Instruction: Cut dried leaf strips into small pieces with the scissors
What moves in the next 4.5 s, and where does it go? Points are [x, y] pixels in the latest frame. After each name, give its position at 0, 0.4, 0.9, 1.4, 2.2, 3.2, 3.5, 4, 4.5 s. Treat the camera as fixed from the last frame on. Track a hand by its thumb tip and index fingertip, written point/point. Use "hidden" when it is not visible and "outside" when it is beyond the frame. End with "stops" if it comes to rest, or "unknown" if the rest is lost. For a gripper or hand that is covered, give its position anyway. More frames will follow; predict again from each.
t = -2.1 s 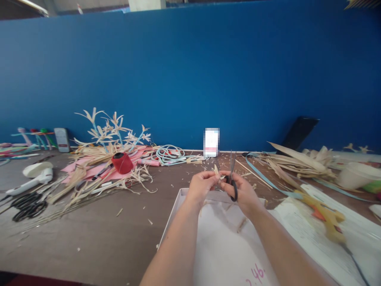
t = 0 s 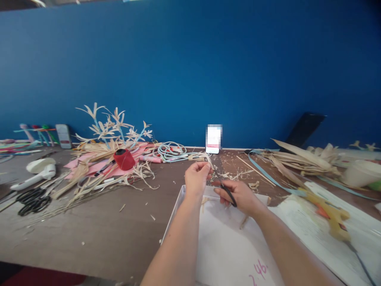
black-handled scissors: [221, 184] [221, 185] [224, 183] [223, 183] [239, 173] [232, 176] [231, 177] [222, 183] [221, 184]
small dried leaf piece: [210, 164] [211, 164] [215, 166] [215, 166] [219, 169] [219, 172] [219, 171] [211, 166] [210, 166]
left hand: [210, 164]/[210, 164] [212, 164]/[211, 165] [217, 167]/[215, 169] [217, 167]/[215, 169] [220, 169]/[219, 171] [222, 170]/[219, 171] [221, 169]/[220, 169] [211, 162]/[209, 163] [208, 162]/[206, 163]
right hand: [216, 190]/[212, 185] [217, 190]/[213, 186] [219, 188]/[213, 185] [219, 189]/[214, 186] [230, 174]/[227, 169] [223, 182]/[222, 170] [222, 184]/[220, 172] [217, 189]/[212, 180] [215, 190]/[211, 182]

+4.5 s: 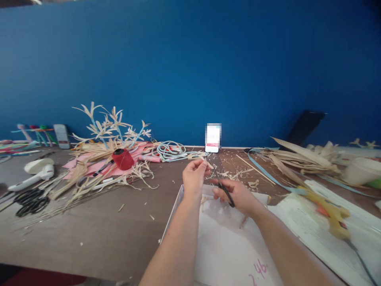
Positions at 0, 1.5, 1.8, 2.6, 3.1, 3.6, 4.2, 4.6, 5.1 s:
left hand: [207, 161]/[205, 162] [209, 162]/[206, 162] [210, 162]/[207, 161] [213, 163]/[209, 163] [217, 167]/[216, 169] stops

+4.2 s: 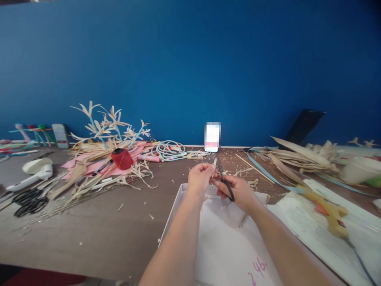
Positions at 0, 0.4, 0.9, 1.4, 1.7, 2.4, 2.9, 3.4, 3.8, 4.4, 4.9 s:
black-handled scissors: [223, 178] [223, 178] [224, 178] [242, 169] [245, 167] [239, 170] [240, 169] [239, 169] [237, 170] [242, 169] [244, 169]
small dried leaf piece: [214, 165] [215, 165] [215, 165] [227, 177] [230, 177] [221, 172] [221, 172] [221, 172] [220, 171] [221, 166] [222, 172]
left hand: [216, 165]/[215, 168] [217, 166]/[215, 169] [216, 166]/[216, 169] [226, 177]/[225, 175] [230, 183]/[230, 181] [216, 165]/[214, 170] [216, 165]/[215, 170] [216, 165]/[216, 172] [215, 164]/[214, 173] [214, 161]/[215, 163] [223, 169]/[222, 168]
right hand: [216, 183]/[212, 178] [216, 183]/[212, 180] [217, 183]/[213, 178] [231, 171]/[231, 162] [233, 171]/[235, 161] [228, 175]/[229, 163] [228, 173]/[229, 163] [226, 173]/[228, 164] [225, 175]/[227, 165] [228, 172]/[231, 164] [231, 171]/[233, 161]

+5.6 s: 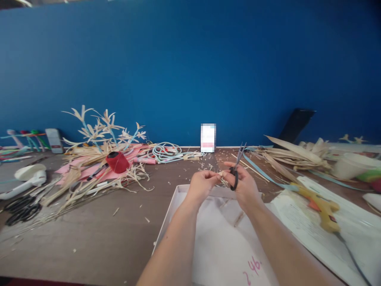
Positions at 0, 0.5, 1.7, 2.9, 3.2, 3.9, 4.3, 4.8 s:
black-handled scissors: [235, 168] [241, 169] [235, 169] [221, 175] [218, 180] [215, 181] stops
small dried leaf piece: [221, 175] [224, 175] [219, 172] [214, 169] [211, 168] stops
left hand: [222, 177]/[220, 179] [223, 178]/[222, 179] [221, 174]/[219, 176] [214, 169]/[215, 171] [210, 167]/[211, 168] stops
right hand: [224, 172]/[226, 163] [229, 170]/[229, 163] [224, 172]/[225, 163] [217, 177]/[213, 175] [212, 185]/[208, 183] [209, 186]/[206, 182] [210, 186]/[207, 187] [210, 185]/[209, 190]

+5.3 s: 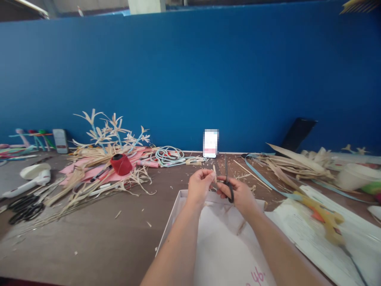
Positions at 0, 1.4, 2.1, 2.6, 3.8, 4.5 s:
black-handled scissors: [227, 181] [222, 185] [235, 178] [236, 177] [244, 175] [235, 178]
small dried leaf piece: [214, 174] [214, 174] [221, 178] [223, 180] [226, 181] [219, 178]
left hand: [215, 172]/[214, 174] [214, 174]/[216, 170] [218, 177]/[218, 170] [221, 182]/[222, 175] [221, 183]/[220, 183] [218, 176]/[217, 176]
right hand: [218, 183]/[217, 179] [216, 189]/[211, 184] [225, 180]/[223, 173] [227, 180]/[227, 171] [233, 178]/[235, 167] [223, 181]/[225, 172]

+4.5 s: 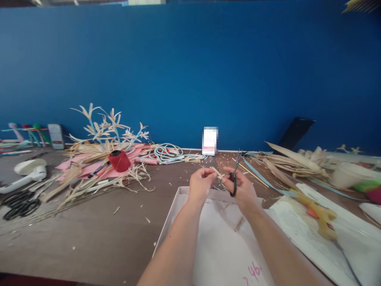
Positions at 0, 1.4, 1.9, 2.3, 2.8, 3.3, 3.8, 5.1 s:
black-handled scissors: [234, 175] [219, 182] [219, 183] [219, 183] [220, 183] [219, 183] [224, 180] [230, 178]
right hand: [222, 178]/[224, 168] [214, 187]/[210, 183] [215, 186]/[211, 186] [215, 187]/[213, 190] [214, 187]/[214, 192] [213, 187]/[211, 190] [218, 182]/[213, 177] [220, 182]/[219, 171]

